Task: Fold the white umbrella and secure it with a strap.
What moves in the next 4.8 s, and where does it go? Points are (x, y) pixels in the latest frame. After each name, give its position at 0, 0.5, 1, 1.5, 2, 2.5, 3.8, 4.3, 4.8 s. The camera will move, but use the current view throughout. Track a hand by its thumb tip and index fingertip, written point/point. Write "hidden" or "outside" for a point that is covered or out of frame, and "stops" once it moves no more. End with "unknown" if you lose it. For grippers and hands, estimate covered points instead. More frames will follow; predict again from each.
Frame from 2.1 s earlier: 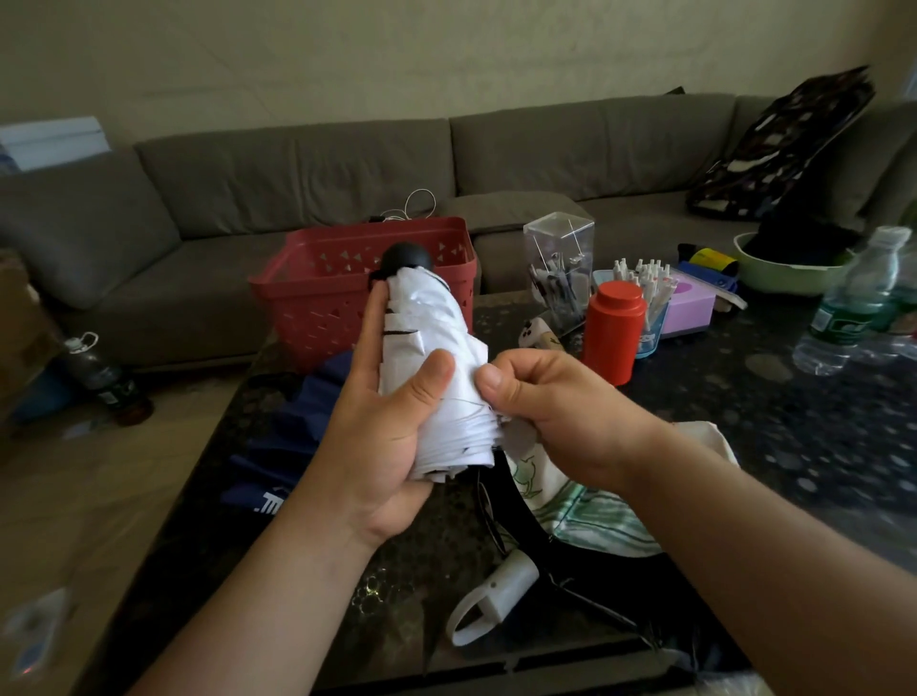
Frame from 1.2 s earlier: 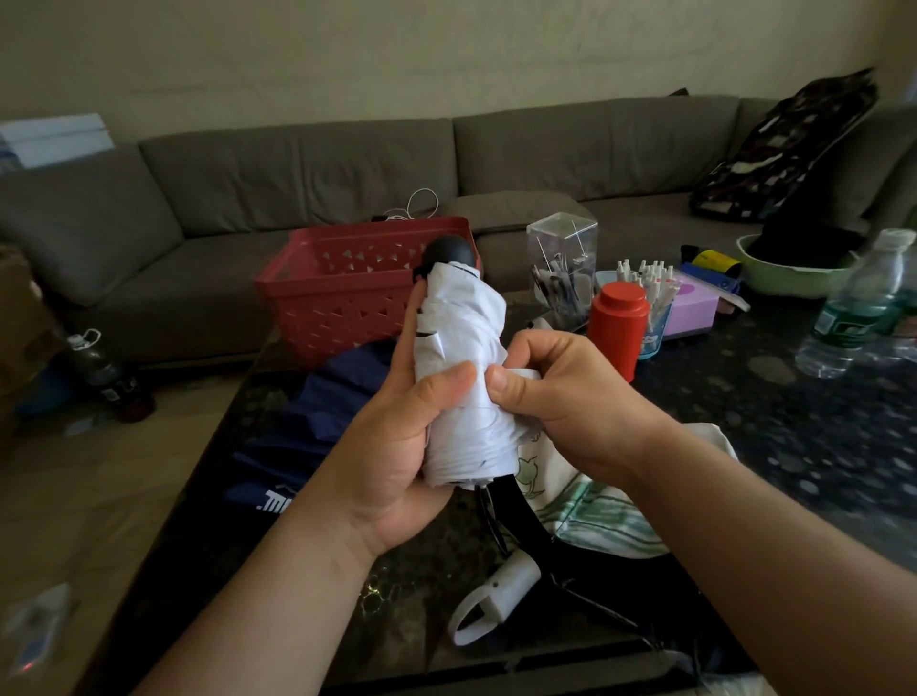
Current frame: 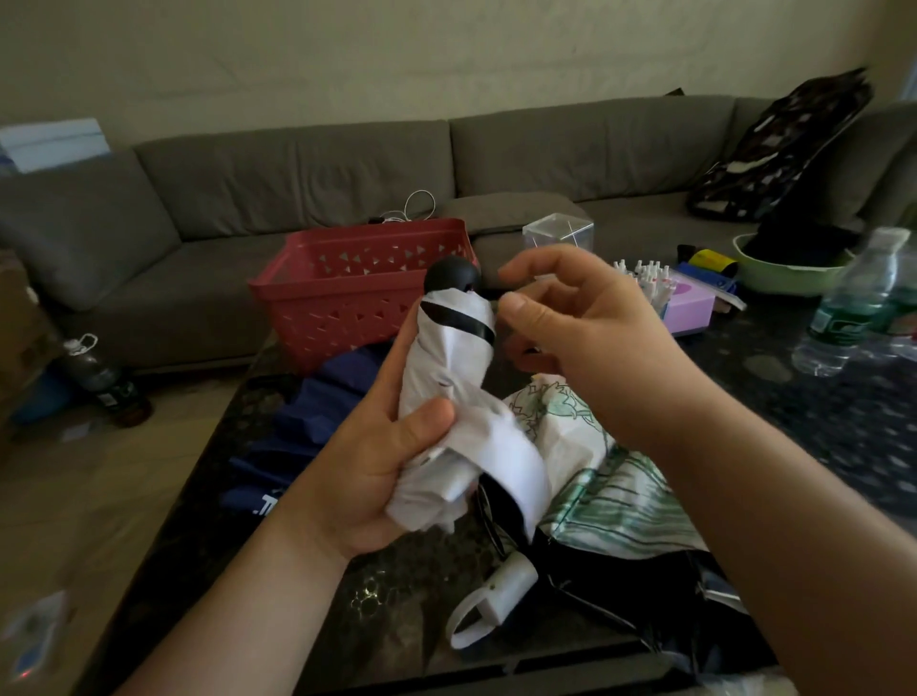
white folding umbrella: (447, 390) (459, 395) (476, 393) (464, 388) (414, 367) (418, 358) (434, 365) (470, 387) (475, 384)
left hand: (481, 413)/(446, 311) (456, 417)/(477, 413) (507, 427)/(448, 300) (497, 410)/(433, 298) (454, 374)/(358, 285) (447, 364)/(406, 276) (467, 376)/(369, 268) (482, 392)/(401, 295) (495, 394)/(415, 304)
right hand: (504, 305)/(504, 294) (484, 335)/(507, 333) (475, 346)/(506, 315) (485, 326)/(504, 316) (462, 371)/(490, 377) (454, 384)/(458, 387) (463, 378)/(476, 404) (478, 361)/(488, 347) (499, 350)/(505, 357)

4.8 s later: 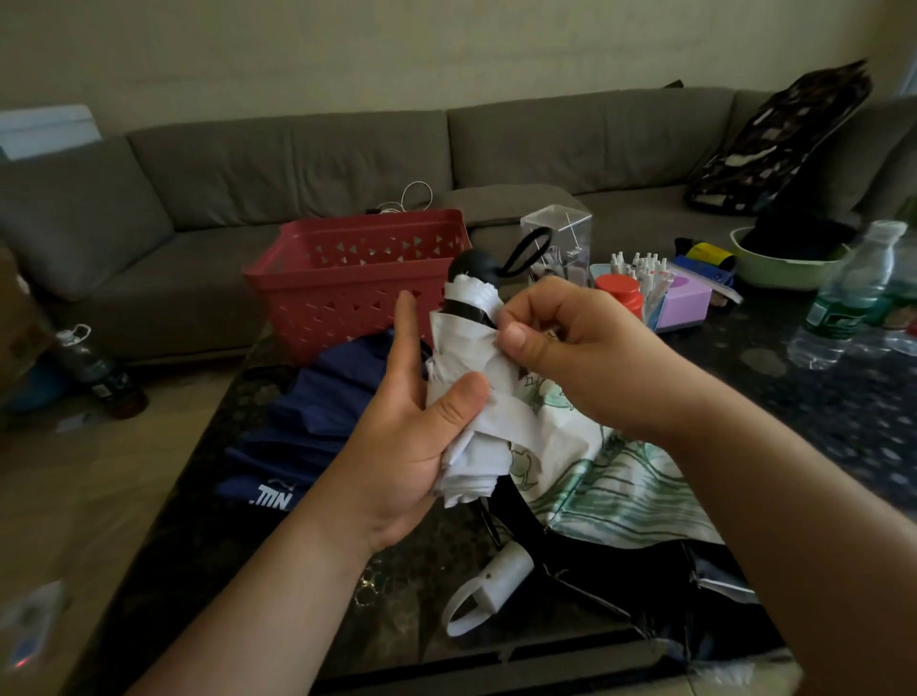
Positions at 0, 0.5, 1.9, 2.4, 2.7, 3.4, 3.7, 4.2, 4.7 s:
white folding umbrella: (473, 373) (480, 375) (476, 375) (487, 380) (484, 371) (446, 372) (443, 371) (482, 382) (441, 373)
left hand: (492, 383)/(412, 293) (491, 374)/(454, 295) (488, 418)/(431, 300) (487, 429)/(442, 304) (496, 411)/(432, 289) (473, 397)/(427, 307) (481, 373)/(424, 297) (502, 397)/(494, 315) (456, 367)/(422, 296)
right hand: (497, 339)/(502, 346) (512, 314)/(502, 348) (477, 325)/(488, 348) (477, 314)/(501, 330) (495, 310)/(513, 313) (524, 322)/(508, 284) (467, 359)/(476, 351) (496, 334)/(487, 353) (452, 373)/(470, 402)

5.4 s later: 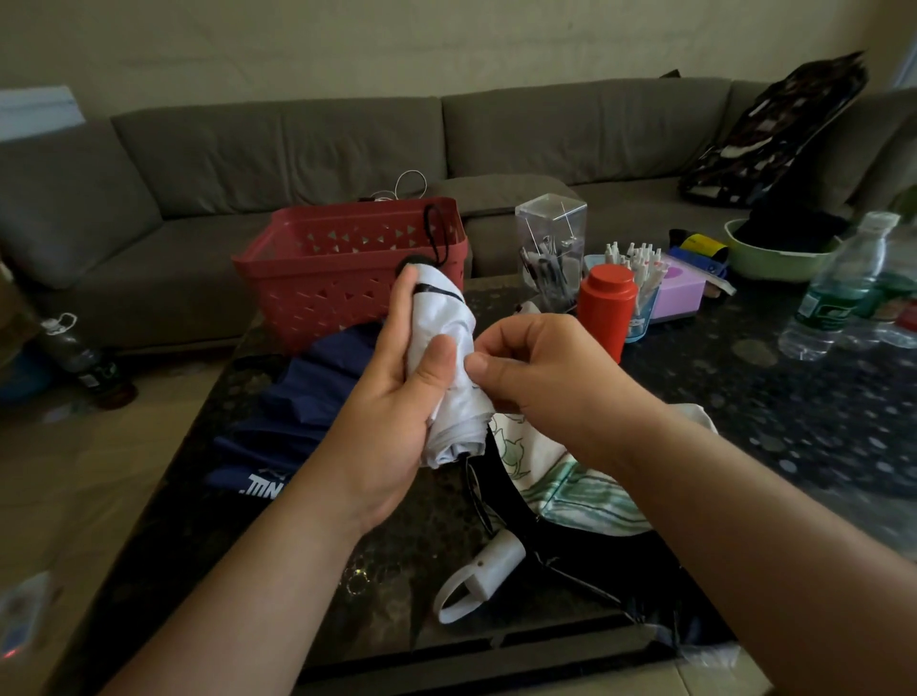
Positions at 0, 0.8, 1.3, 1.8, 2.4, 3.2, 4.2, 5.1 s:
white folding umbrella: (450, 363) (424, 347) (440, 336) (443, 355) (468, 371) (391, 329) (407, 333) (418, 332)
left hand: (462, 330)/(415, 256) (424, 331)/(419, 264) (451, 330)/(432, 252) (433, 335)/(458, 291) (436, 334)/(481, 289) (363, 294)/(366, 248) (356, 305)/(401, 254) (397, 301)/(408, 258)
right hand: (469, 362)/(475, 375) (442, 361)/(458, 382) (460, 345)/(486, 366) (491, 323)/(491, 361) (490, 332)/(503, 342) (421, 362)/(426, 382) (448, 315)/(444, 306) (447, 316)/(470, 365)

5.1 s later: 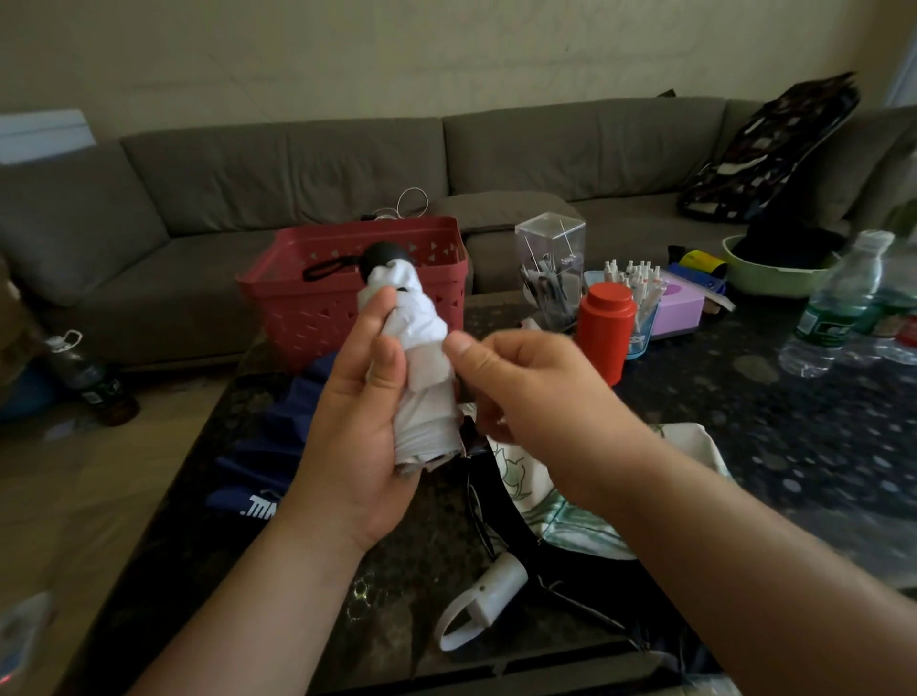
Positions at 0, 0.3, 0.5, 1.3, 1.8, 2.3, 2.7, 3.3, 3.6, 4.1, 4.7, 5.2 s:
white folding umbrella: (418, 359) (403, 347) (395, 356) (400, 354) (422, 374) (422, 373) (425, 371) (419, 362) (423, 358) (444, 360) (455, 427) (448, 410)
left hand: (398, 329)/(408, 286) (388, 327)/(390, 282) (376, 335)/(377, 287) (418, 354)/(405, 297) (461, 396)/(443, 329) (471, 402)/(432, 320) (479, 389)/(419, 305) (424, 348)/(396, 276) (405, 335)/(392, 276) (461, 374)/(422, 281) (469, 456)/(462, 417) (439, 396)/(429, 382)
right hand: (447, 342)/(470, 391) (423, 369)/(441, 402) (419, 382)/(428, 411) (433, 364)/(446, 379) (441, 346)/(466, 367) (437, 333)/(462, 365) (455, 330)/(477, 363) (445, 344)/(467, 380) (428, 354)/(421, 358) (438, 388)/(453, 367) (473, 425)/(472, 367) (472, 391)/(468, 326)

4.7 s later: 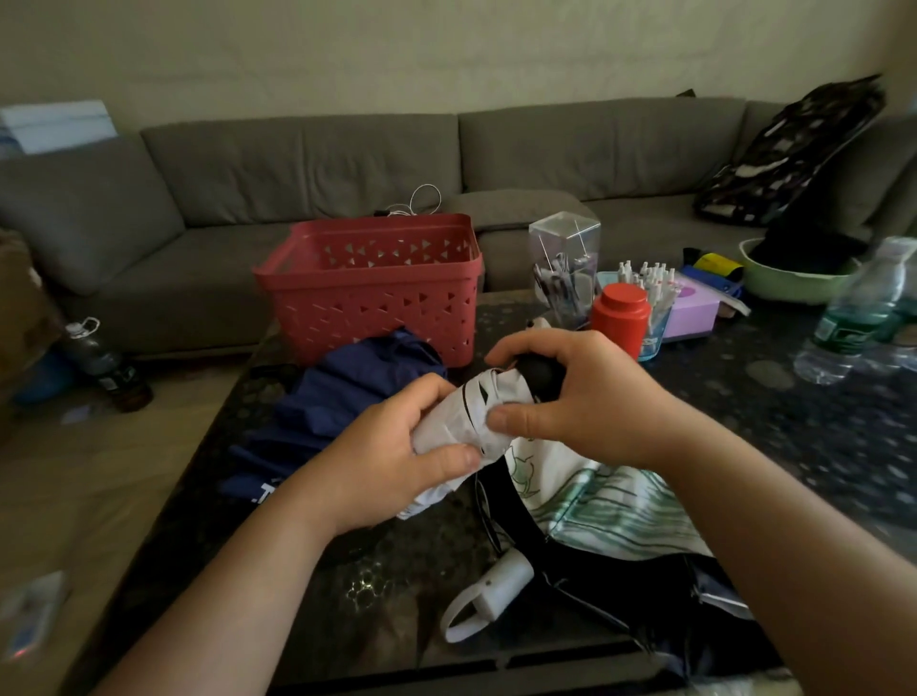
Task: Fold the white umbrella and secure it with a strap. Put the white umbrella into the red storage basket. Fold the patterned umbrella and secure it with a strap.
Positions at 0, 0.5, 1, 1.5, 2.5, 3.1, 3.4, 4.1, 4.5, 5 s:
white folding umbrella: (467, 422) (461, 404) (439, 400) (429, 388) (375, 263) hidden hidden hidden hidden hidden
green patterned umbrella: (602, 502) (602, 502) (602, 502) (602, 502) (602, 502) (602, 502) (602, 502) (601, 513) (570, 446) (436, 324)
left hand: (481, 451)/(474, 412) (452, 390)/(442, 376) (420, 373)/(415, 370) (393, 355)/(386, 356) (336, 256)/(335, 264) (368, 373)/(385, 362) (505, 450)/(507, 420) (609, 530)/(576, 469) (574, 442)/(558, 406) (420, 352)/(417, 346)
right hand: (486, 420)/(486, 363) (485, 386)/(483, 322) (464, 379)/(461, 360) (470, 365)/(459, 336) (412, 250)/(415, 254) (455, 318)/(446, 317) (586, 362)/(575, 354) (623, 481)/(608, 439) (762, 316)/(758, 315) (612, 340)/(611, 322)

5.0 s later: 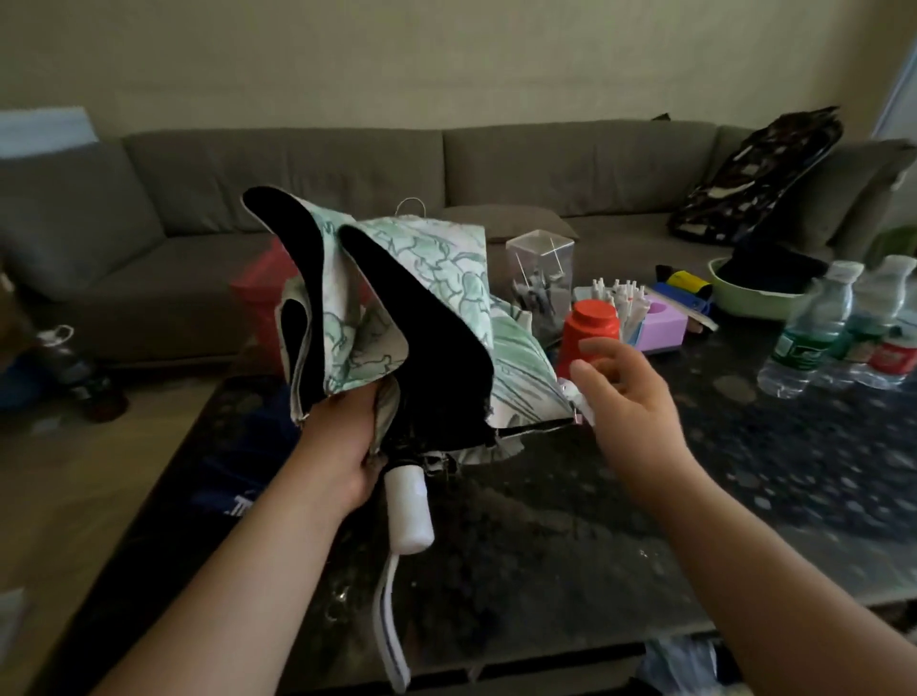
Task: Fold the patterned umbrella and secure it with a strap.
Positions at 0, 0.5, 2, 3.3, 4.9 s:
green patterned umbrella: (415, 337) (444, 332) (401, 364) (427, 380) (440, 391)
left hand: (393, 365)/(392, 360) (429, 342)/(415, 343) (511, 361)/(482, 311) (402, 411)/(383, 308) (342, 402)/(361, 368)
right hand: (576, 356)/(576, 339) (467, 348)/(425, 382) (480, 401)/(477, 290) (546, 364)/(538, 354) (523, 364)/(507, 354)

